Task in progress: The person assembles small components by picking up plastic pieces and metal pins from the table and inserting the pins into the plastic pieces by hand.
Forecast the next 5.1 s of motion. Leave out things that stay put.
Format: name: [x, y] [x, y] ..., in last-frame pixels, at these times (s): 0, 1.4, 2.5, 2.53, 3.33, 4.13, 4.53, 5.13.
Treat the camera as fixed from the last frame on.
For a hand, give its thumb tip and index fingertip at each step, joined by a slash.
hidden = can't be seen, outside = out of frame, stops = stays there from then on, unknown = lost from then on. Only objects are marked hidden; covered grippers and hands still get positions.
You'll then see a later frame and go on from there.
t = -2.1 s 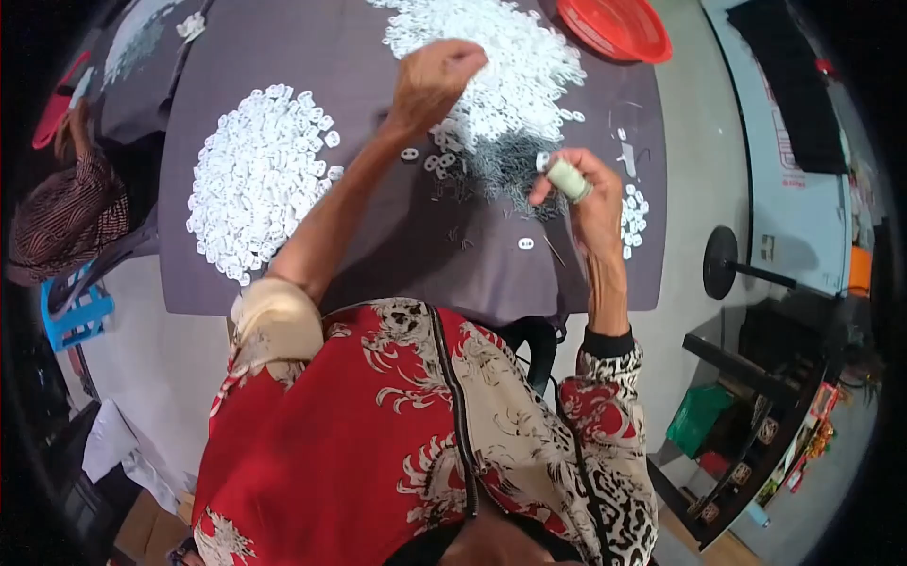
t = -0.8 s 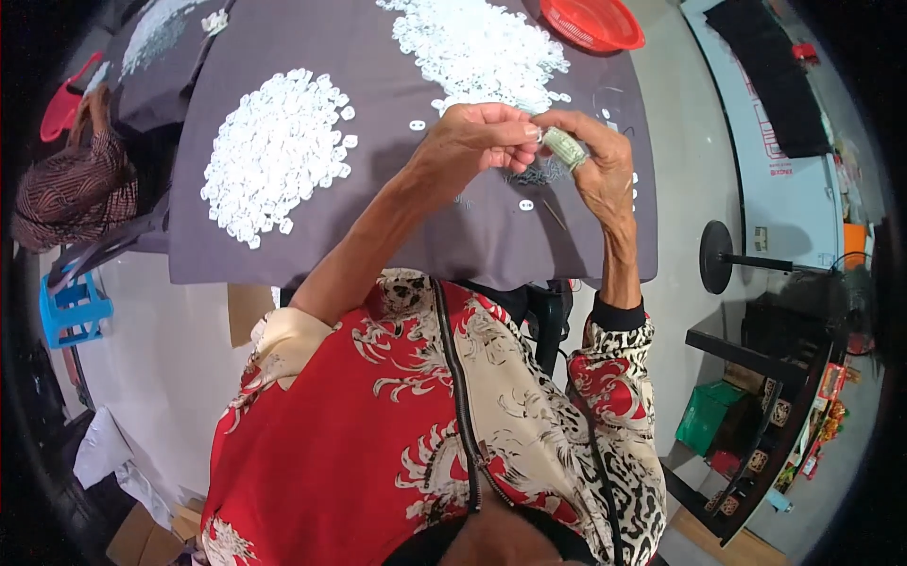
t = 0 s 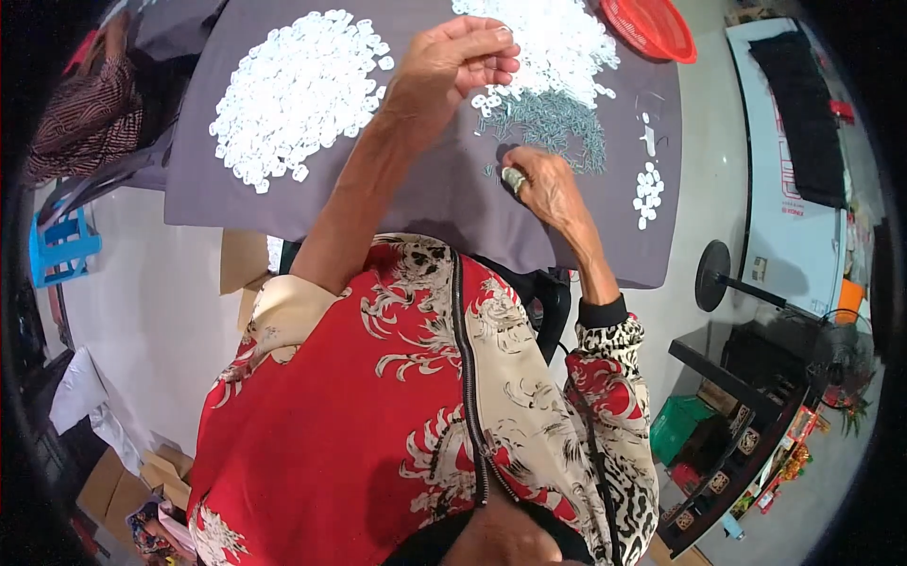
thin white plastic insert: [506, 30] [627, 55] [633, 69] [631, 69] [627, 87] [619, 85] [621, 81] hidden
small metal pin: hidden [643, 76] [643, 78] [643, 78] [637, 93] [629, 91] [628, 88] hidden
left hand: [497, 32]/[508, 36] [632, 61]/[628, 58] [632, 74]/[632, 69] [632, 74]/[632, 69] [633, 95]/[631, 91] [623, 90]/[623, 88] [624, 84]/[622, 88] outside
right hand: [518, 169]/[515, 160] [649, 92]/[647, 79] [660, 92]/[654, 73] [660, 92]/[653, 74] [649, 104]/[643, 90] [646, 107]/[636, 87] [647, 103]/[632, 85] [539, 110]/[530, 101]

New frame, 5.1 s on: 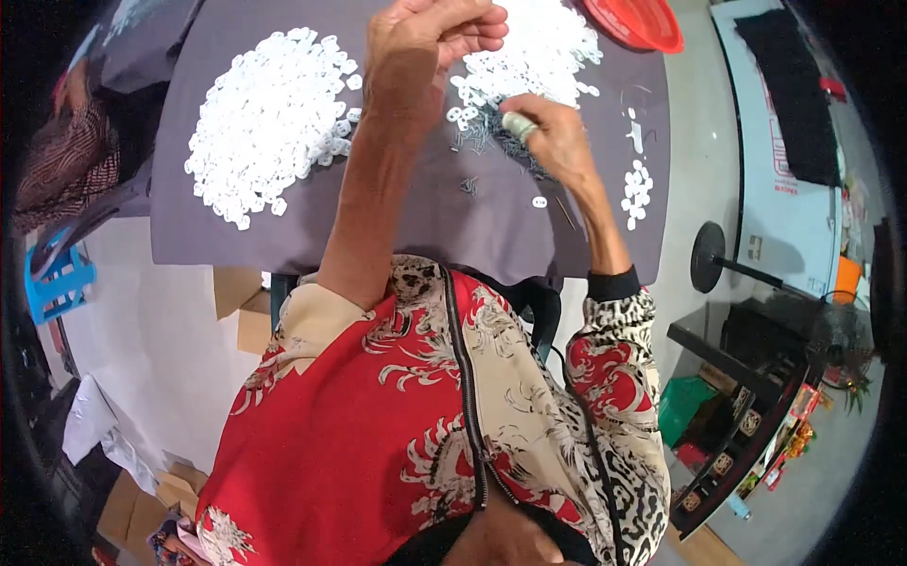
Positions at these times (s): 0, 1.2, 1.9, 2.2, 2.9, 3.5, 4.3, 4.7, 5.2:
white oval two-hole plastic piece: hidden [624, 95] [644, 93] [644, 93] [641, 94] [641, 98] [642, 102] [648, 102] [650, 103]
thin white plastic insert: hidden [598, 82] [615, 90] [613, 88] [611, 90] [613, 94] [620, 99] [626, 95] [636, 100]
left hand: outside/[490, 3] [600, 86]/[598, 88] [618, 97]/[616, 96] [618, 97]/[616, 95] [617, 99]/[616, 99] [619, 103]/[617, 102] [624, 108]/[621, 108] [631, 105]/[628, 104] [637, 106]/[636, 103]
right hand: [518, 117]/[507, 108] [642, 103]/[627, 73] [656, 110]/[650, 78] [656, 112]/[650, 76] [655, 117]/[645, 79] [652, 115]/[646, 82] [659, 115]/[649, 88] [658, 122]/[657, 90] [659, 126]/[654, 94]

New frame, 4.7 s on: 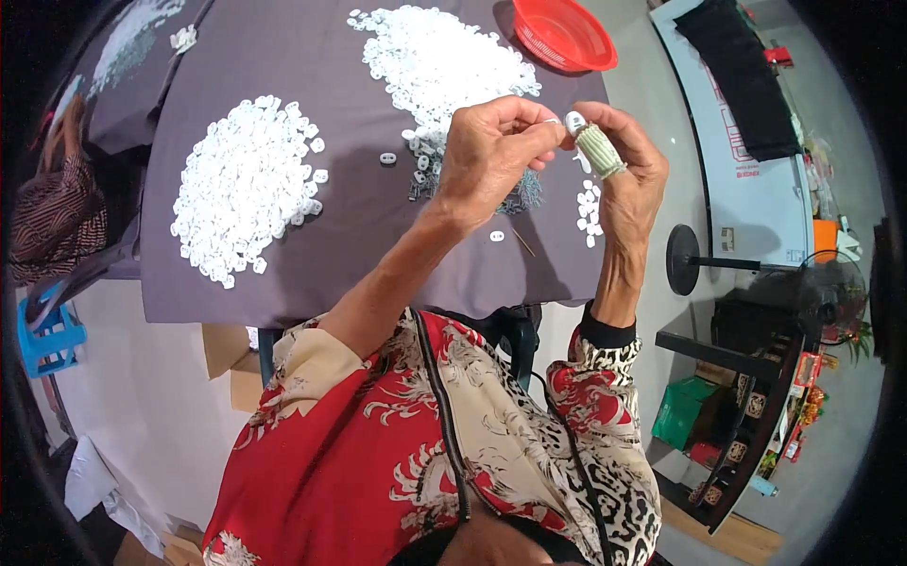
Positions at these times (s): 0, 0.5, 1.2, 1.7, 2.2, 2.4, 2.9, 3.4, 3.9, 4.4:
white oval two-hole plastic piece: [574, 123] [577, 124] [563, 137] [552, 133] [548, 142] [548, 143] [546, 149] hidden hidden hidden
left hand: [558, 130]/[558, 129] [564, 129]/[566, 127] [554, 134]/[556, 139] [543, 125]/[551, 133] [542, 130]/[549, 139] [543, 129]/[549, 139] [540, 136]/[544, 143] [539, 144]/[542, 151] [535, 141]/[538, 148] [540, 150]/[543, 157]
right hand: [586, 140]/[581, 110] [589, 143]/[580, 114] [580, 154]/[565, 126] [562, 159]/[563, 127] [559, 171]/[557, 136] [557, 170]/[558, 137] [553, 169]/[554, 143] [542, 171]/[556, 163] [540, 168]/[546, 153] [550, 176]/[549, 158]

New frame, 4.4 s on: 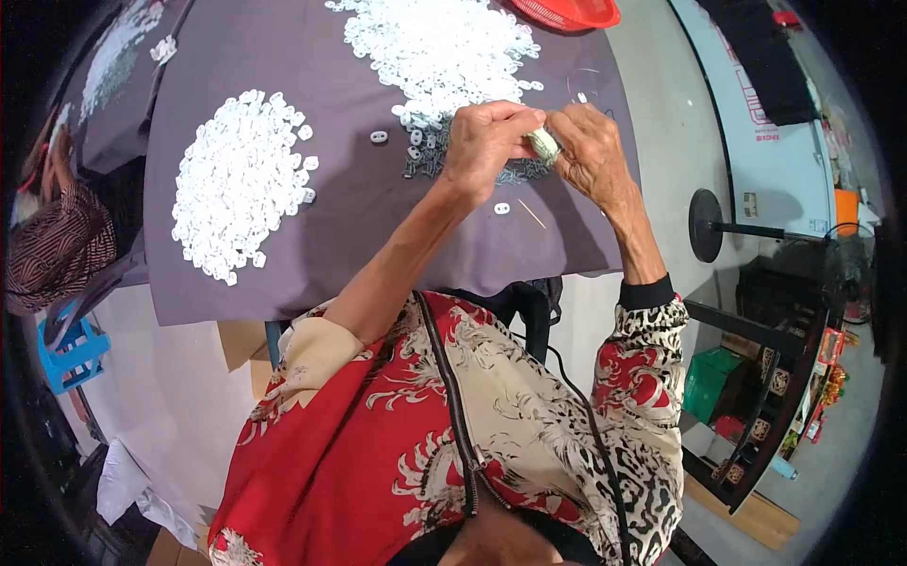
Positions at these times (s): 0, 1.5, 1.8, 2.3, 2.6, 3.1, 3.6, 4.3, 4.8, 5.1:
thin white plastic insert: hidden hidden hidden [451, 122] [500, 103] [557, 84] [568, 89] [570, 103] stops
small metal pin: hidden hidden hidden hidden [510, 111] [574, 89] [587, 86] [579, 96] [576, 104] [574, 108]
left hand: [538, 112]/[543, 120] [416, 147]/[416, 142] [419, 151]/[419, 142] [450, 131]/[452, 123] [495, 111]/[503, 100] [550, 88]/[556, 73] [562, 94]/[566, 80] [566, 109]/[565, 94] [566, 119]/[562, 101] [564, 112]/[561, 100]
right hand: [552, 140]/[549, 121] [450, 171]/[441, 163] [449, 168]/[450, 164] [486, 131]/[486, 131] [520, 111]/[518, 102] [588, 95]/[580, 77] [603, 95]/[597, 65] [593, 105]/[590, 71] [589, 116]/[581, 85] [591, 116]/[583, 87]

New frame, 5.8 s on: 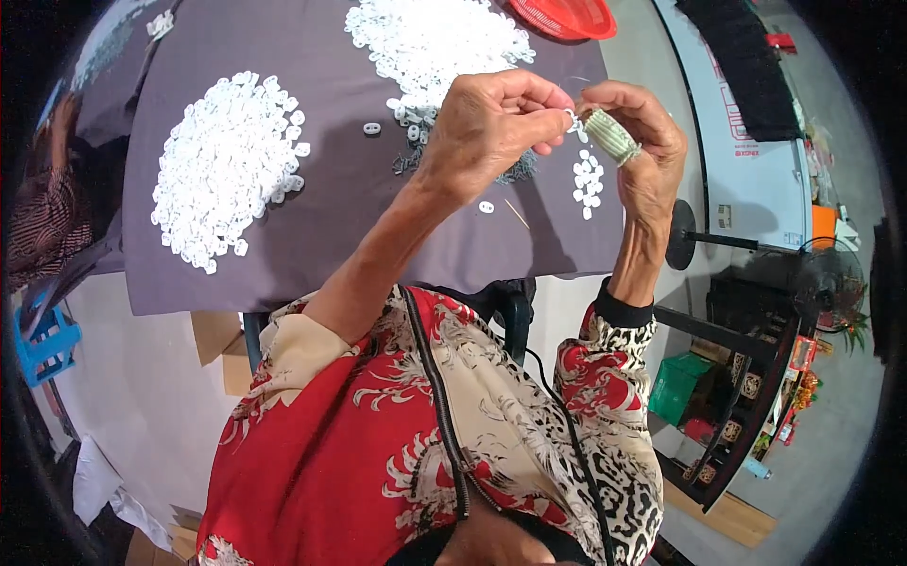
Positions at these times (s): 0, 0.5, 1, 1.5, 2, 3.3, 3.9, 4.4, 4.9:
white oval two-hole plastic piece: [486, 207] [486, 207] [486, 207] [486, 207] hidden [595, 102] [579, 84] [565, 86] [561, 93]
thin white plastic insert: [570, 119] [570, 122] [562, 116] [518, 78] [474, 47] [549, 102] stops
left hand: [567, 119]/[566, 111] [570, 123]/[568, 116] [558, 114]/[558, 108] [514, 68]/[518, 69] [473, 49]/[477, 49] [556, 109]/[556, 97] stops
right hand: [591, 126]/[590, 93] [591, 132]/[587, 101] [592, 123]/[583, 92] [515, 193]/[510, 184] [494, 212]/[489, 203] [622, 122]/[589, 79] [597, 102]/[585, 70] [587, 109]/[576, 72] [581, 113]/[571, 79]

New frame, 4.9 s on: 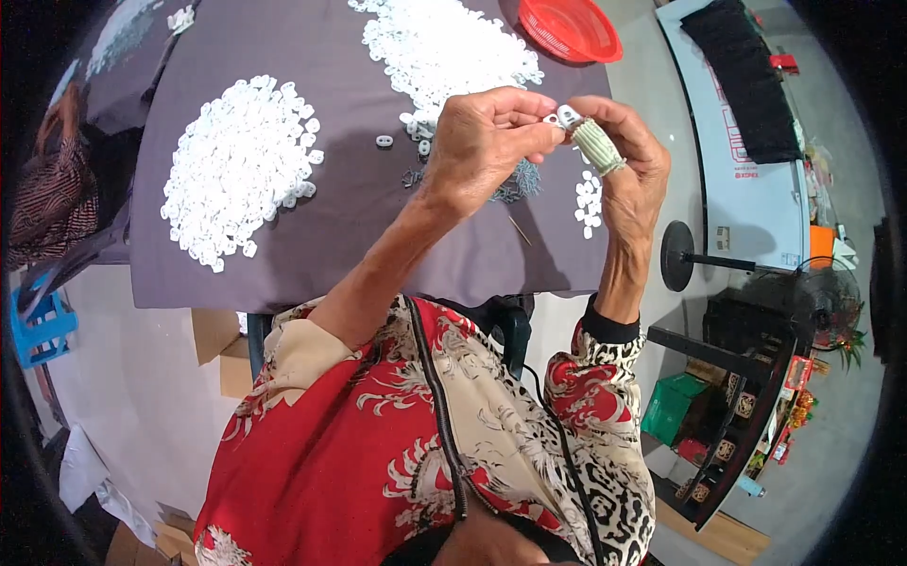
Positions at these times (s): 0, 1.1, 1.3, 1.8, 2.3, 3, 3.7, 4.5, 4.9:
white oval two-hole plastic piece: [568, 116] [556, 126] [551, 124] [548, 127] [548, 131] [547, 136] [544, 142] hidden hidden
left hand: [557, 130]/[556, 117] [545, 123]/[547, 126] [538, 118]/[542, 124] [537, 116]/[543, 124] [535, 119]/[540, 125] [535, 124]/[539, 132] [533, 126]/[533, 136] [455, 92]/[459, 100] [311, 130]/[306, 124]
right hand: [585, 135]/[577, 102] [567, 149]/[557, 116] [555, 150]/[559, 109] [544, 150]/[552, 116] [547, 154]/[553, 132] [541, 154]/[551, 140] [529, 156]/[548, 143] [537, 168]/[528, 157] [499, 196]/[495, 191]

